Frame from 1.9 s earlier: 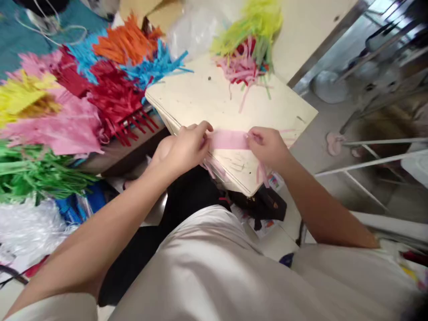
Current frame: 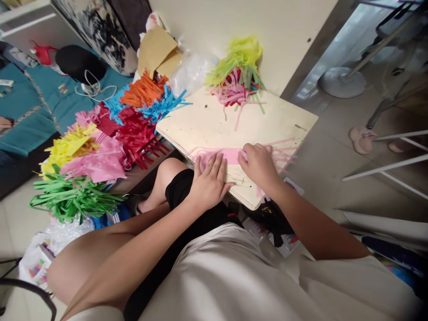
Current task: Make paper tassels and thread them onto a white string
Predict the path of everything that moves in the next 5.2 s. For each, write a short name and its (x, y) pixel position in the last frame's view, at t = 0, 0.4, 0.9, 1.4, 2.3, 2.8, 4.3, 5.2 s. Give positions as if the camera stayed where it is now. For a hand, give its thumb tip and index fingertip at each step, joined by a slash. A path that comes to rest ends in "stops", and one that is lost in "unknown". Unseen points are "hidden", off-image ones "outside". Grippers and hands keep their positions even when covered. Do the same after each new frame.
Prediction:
pink fringed tissue paper tassel: (231, 156) (238, 156) (227, 164) (227, 163) (226, 162) stops
left hand: (231, 181)/(228, 159) (228, 179)/(227, 160) (208, 175)/(218, 171) (210, 166)/(212, 171) (205, 162)/(216, 156) (211, 169)/(213, 172) (206, 159)/(207, 158) (212, 159)/(213, 160)
right hand: (241, 154)/(241, 157) (256, 149)/(256, 146) (235, 174)/(233, 172) (239, 166)/(240, 170) (240, 156)/(245, 164) (234, 165)/(235, 166) (241, 157)/(245, 162) (236, 159)/(237, 164)

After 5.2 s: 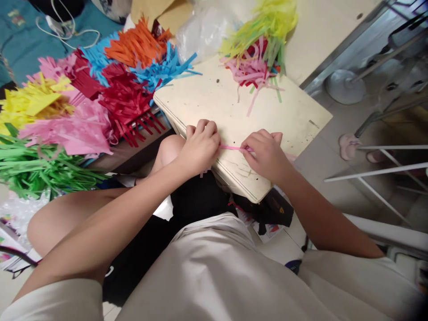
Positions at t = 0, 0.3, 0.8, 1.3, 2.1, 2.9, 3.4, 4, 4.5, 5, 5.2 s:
pink fringed tissue paper tassel: (231, 148) (232, 148) (232, 148) (231, 149) (198, 173) (123, 193) (108, 170) (128, 165) (126, 177) (105, 185) (104, 185)
left hand: (218, 145)/(218, 146) (215, 143)/(213, 147) (218, 141)/(215, 143) (221, 146)/(222, 150) (190, 175)/(194, 177) (120, 201)/(127, 196) (103, 177)/(122, 177) (102, 166)/(111, 161) (104, 167)/(112, 165) (81, 164)/(102, 163) (86, 166)/(103, 165)
right hand: (244, 148)/(244, 154) (248, 147)/(250, 154) (249, 147)/(247, 149) (238, 150)/(238, 153) (199, 170)/(207, 174) (114, 198)/(140, 186) (92, 165)/(128, 166) (122, 171)/(136, 167) (90, 166)/(112, 162) (93, 166)/(104, 158) (94, 165)/(100, 157)

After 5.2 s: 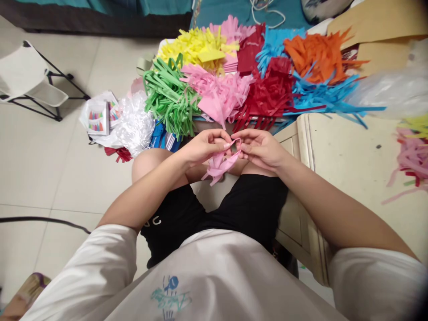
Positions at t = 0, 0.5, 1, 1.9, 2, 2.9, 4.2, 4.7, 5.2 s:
pink fringed tissue paper tassel: (222, 163) (225, 165) (226, 165) (230, 169) (227, 171) (230, 180) (163, 149) (179, 151) (176, 157)
left hand: (235, 147)/(229, 145) (235, 151)/(233, 156) (239, 151)/(234, 152) (240, 157)/(236, 156) (238, 158)/(237, 159) (238, 173)/(237, 166) (155, 135)/(147, 130) (168, 140)/(164, 134) (167, 149)/(161, 140)
right hand: (237, 149)/(233, 138) (234, 151)/(235, 144) (233, 150)/(237, 143) (233, 151)/(238, 145) (237, 154)/(240, 148) (236, 150)/(237, 149) (293, 164)/(314, 142) (317, 153)/(312, 149) unknown

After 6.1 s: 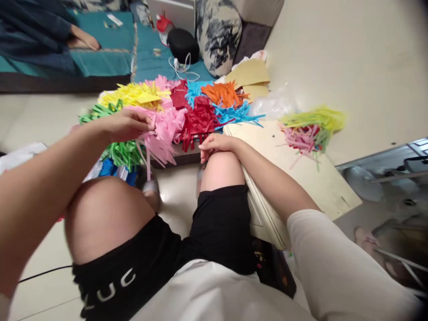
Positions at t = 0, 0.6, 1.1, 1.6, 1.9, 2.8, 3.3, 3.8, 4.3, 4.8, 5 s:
pink fringed tissue paper tassel: (154, 136) (151, 111) (157, 116) (156, 122) (157, 122) (150, 128) (152, 132) (150, 136) (151, 136) (156, 137) (157, 137)
left hand: (154, 131)/(150, 128) (148, 102)/(147, 98) (163, 102)/(156, 104) (169, 114)/(162, 115) (171, 120)/(163, 119) (169, 113)/(160, 115) (170, 120)/(163, 120) (171, 127)/(164, 125) (172, 130)/(163, 123) (172, 124)/(165, 125) (173, 126)/(165, 127)
right hand: (198, 152)/(202, 158) (253, 91)/(255, 106) (267, 112)/(267, 111) (266, 109)/(265, 107) (271, 102)/(269, 102) (164, 101)/(176, 104) (166, 124)/(174, 122) (165, 128)/(173, 125) (160, 130)/(173, 126) (166, 121)/(172, 122) (170, 125)/(175, 125)

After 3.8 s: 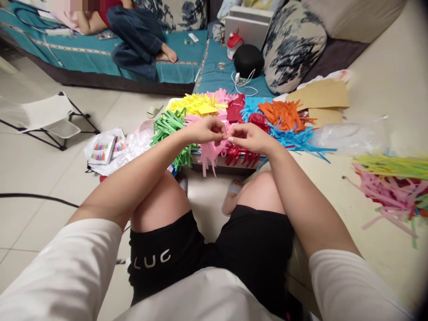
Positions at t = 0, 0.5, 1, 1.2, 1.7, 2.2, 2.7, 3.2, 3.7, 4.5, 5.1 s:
pink fringed tissue paper tassel: (211, 150) (210, 148) (212, 147) (213, 148) (218, 143) (217, 144) outside outside stops
red fringed tissue paper sheet: hidden hidden hidden hidden hidden hidden hidden hidden hidden (243, 140) (250, 130)
left hand: (228, 143)/(222, 140) (228, 145)/(223, 139) (229, 140)/(224, 140) (229, 142)/(223, 143) (224, 140)/(220, 133) (223, 133)/(221, 135) (217, 123)/(216, 127) (210, 127)/(207, 131) (204, 129)/(202, 130) (216, 146)/(222, 132) (229, 139)/(233, 134)
right hand: (225, 144)/(231, 142) (219, 145)/(231, 142) (224, 136)/(230, 138) (226, 140)/(231, 141) (227, 130)/(237, 128) (233, 128)/(237, 129) outside outside/(251, 301) (243, 261)/(217, 280) (246, 137)/(251, 135) (255, 108)/(259, 115)

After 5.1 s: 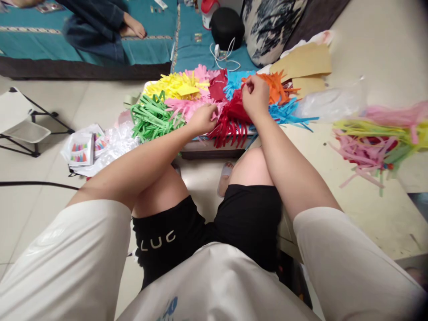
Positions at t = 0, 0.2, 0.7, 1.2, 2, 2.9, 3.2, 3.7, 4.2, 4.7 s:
red fringed tissue paper sheet: (234, 109) (235, 106) (239, 105) (234, 101) (229, 102) (227, 106) (227, 108) (227, 108) (225, 112) (223, 112)
left hand: (215, 121)/(218, 115) (228, 114)/(229, 108) (232, 107)/(232, 104) (229, 93)/(222, 91) (221, 96)/(211, 93) (216, 105)/(208, 97) (215, 104)/(207, 96) (212, 106)/(209, 94) (215, 112)/(213, 100) (219, 105)/(214, 91)
right hand: (237, 84)/(242, 91) (236, 79)/(242, 89) (244, 70)/(244, 82) (253, 78)/(256, 63) (237, 100)/(242, 93) unknown

